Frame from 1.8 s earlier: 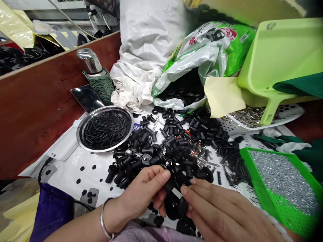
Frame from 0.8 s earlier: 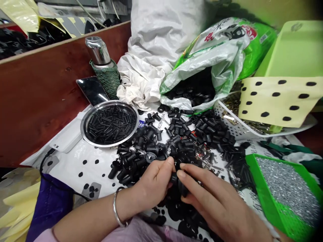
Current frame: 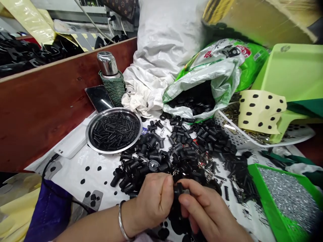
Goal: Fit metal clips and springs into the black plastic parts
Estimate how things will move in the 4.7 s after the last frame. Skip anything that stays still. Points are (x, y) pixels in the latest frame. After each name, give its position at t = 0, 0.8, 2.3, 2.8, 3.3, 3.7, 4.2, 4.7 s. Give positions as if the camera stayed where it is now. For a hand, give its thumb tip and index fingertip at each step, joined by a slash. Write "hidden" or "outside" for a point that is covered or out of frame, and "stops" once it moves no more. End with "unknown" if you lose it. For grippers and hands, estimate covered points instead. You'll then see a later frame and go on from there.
flat metal clip: hidden (223, 176) (240, 199) (245, 196) (251, 192) (256, 190) (240, 208) (217, 221)
black plastic disc: hidden hidden hidden hidden hidden (186, 116) (204, 192) (198, 203)
left hand: (171, 180)/(170, 198) (151, 135)/(150, 135) (230, 210)/(224, 208) (202, 141)/(198, 140) (184, 123)/(183, 118) (192, 122)/(190, 118) (202, 184)/(209, 180) (195, 198)/(202, 187)
right hand: (181, 194)/(177, 198) (226, 175)/(223, 174) (246, 204)/(245, 202) unknown

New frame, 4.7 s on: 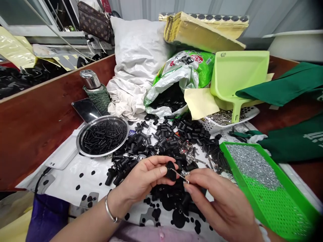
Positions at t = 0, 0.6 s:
black plastic disc: (171, 171) (175, 179)
left hand: (168, 167)/(174, 160) (175, 184)/(180, 170)
right hand: (192, 185)/(186, 182) (184, 184)/(180, 183)

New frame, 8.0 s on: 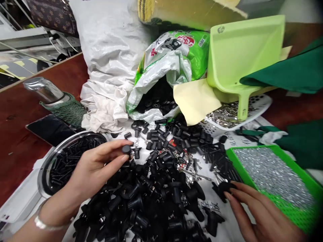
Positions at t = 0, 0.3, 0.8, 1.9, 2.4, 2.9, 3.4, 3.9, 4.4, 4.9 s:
black plastic disc: (225, 188) (224, 203) outside outside outside outside outside hidden hidden hidden
black plastic sleeve: (127, 150) (99, 187) (145, 223) outside outside outside outside outside outside (167, 240)
black coil spring: hidden (109, 200) (154, 240) hidden hidden hidden hidden hidden hidden hidden
left hand: (127, 156)/(129, 144) (99, 194)/(104, 176) (147, 228)/(149, 215) outside outside outside/(162, 239) outside/(162, 232) outside outside/(150, 237) (151, 236)/(156, 229)
right hand: (228, 202)/(228, 193) (231, 214)/(230, 208) outside outside outside outside outside outside outside outside/(164, 232)

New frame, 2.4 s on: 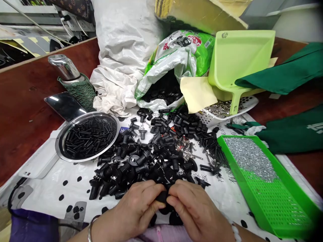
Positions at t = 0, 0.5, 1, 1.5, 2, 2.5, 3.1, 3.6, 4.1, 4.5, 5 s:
black plastic disc: (168, 196) (170, 193) (171, 190) hidden hidden hidden hidden hidden hidden hidden hidden
black plastic sleeve: (162, 197) (164, 193) (165, 190) (160, 184) (166, 185) (171, 182) (169, 182) (170, 187) (167, 182) (164, 181) (170, 188)
left hand: (160, 201)/(167, 191) (157, 197)/(166, 184) (156, 194)/(165, 183) (160, 192)/(166, 184) (154, 193)/(160, 176) (159, 180)/(162, 176) (158, 183)/(161, 184) (159, 186)/(163, 188) (162, 184)/(165, 170) (165, 187)/(169, 175) (170, 194)/(173, 182)
right hand: (175, 196)/(169, 203) (176, 197)/(170, 204) (171, 189)/(176, 210) (170, 196)/(165, 182) (168, 194)/(164, 182) (175, 188)/(169, 176) (173, 185)/(165, 177) (170, 190)/(164, 182) (172, 188)/(164, 179) (201, 189)/(200, 174) (218, 174)/(214, 166)

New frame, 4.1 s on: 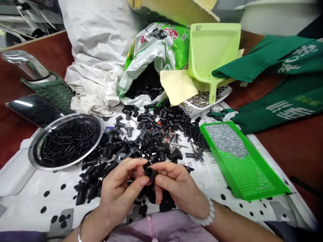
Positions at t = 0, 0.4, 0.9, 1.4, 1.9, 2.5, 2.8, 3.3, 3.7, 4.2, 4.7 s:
black plastic sleeve: (150, 173) (148, 173) (155, 178) (159, 179) (159, 180) (150, 176) (151, 174) (150, 178) (151, 182) (149, 182) (148, 179)
black plastic disc with metal clip: hidden hidden (200, 156) (198, 165) (168, 179) (155, 175) (155, 175) (153, 179) (151, 181) (150, 184) (148, 179)
left hand: (146, 176)/(148, 162) (149, 178)/(153, 167) (155, 184)/(157, 173) (159, 185)/(162, 172) (159, 187)/(163, 173) (152, 182)/(157, 168) (151, 178)/(157, 167) (151, 182)/(156, 170) (151, 187)/(155, 182) (147, 186)/(152, 181) (148, 183)/(153, 179)
right hand: (155, 178)/(149, 171) (183, 174)/(181, 161) (201, 159)/(197, 153) (202, 168)/(195, 159) (196, 186)/(168, 178) (168, 175)/(153, 166) (163, 183)/(151, 164) (165, 184)/(151, 167) (163, 186)/(146, 168) (160, 189)/(143, 170) (155, 186)/(140, 168)

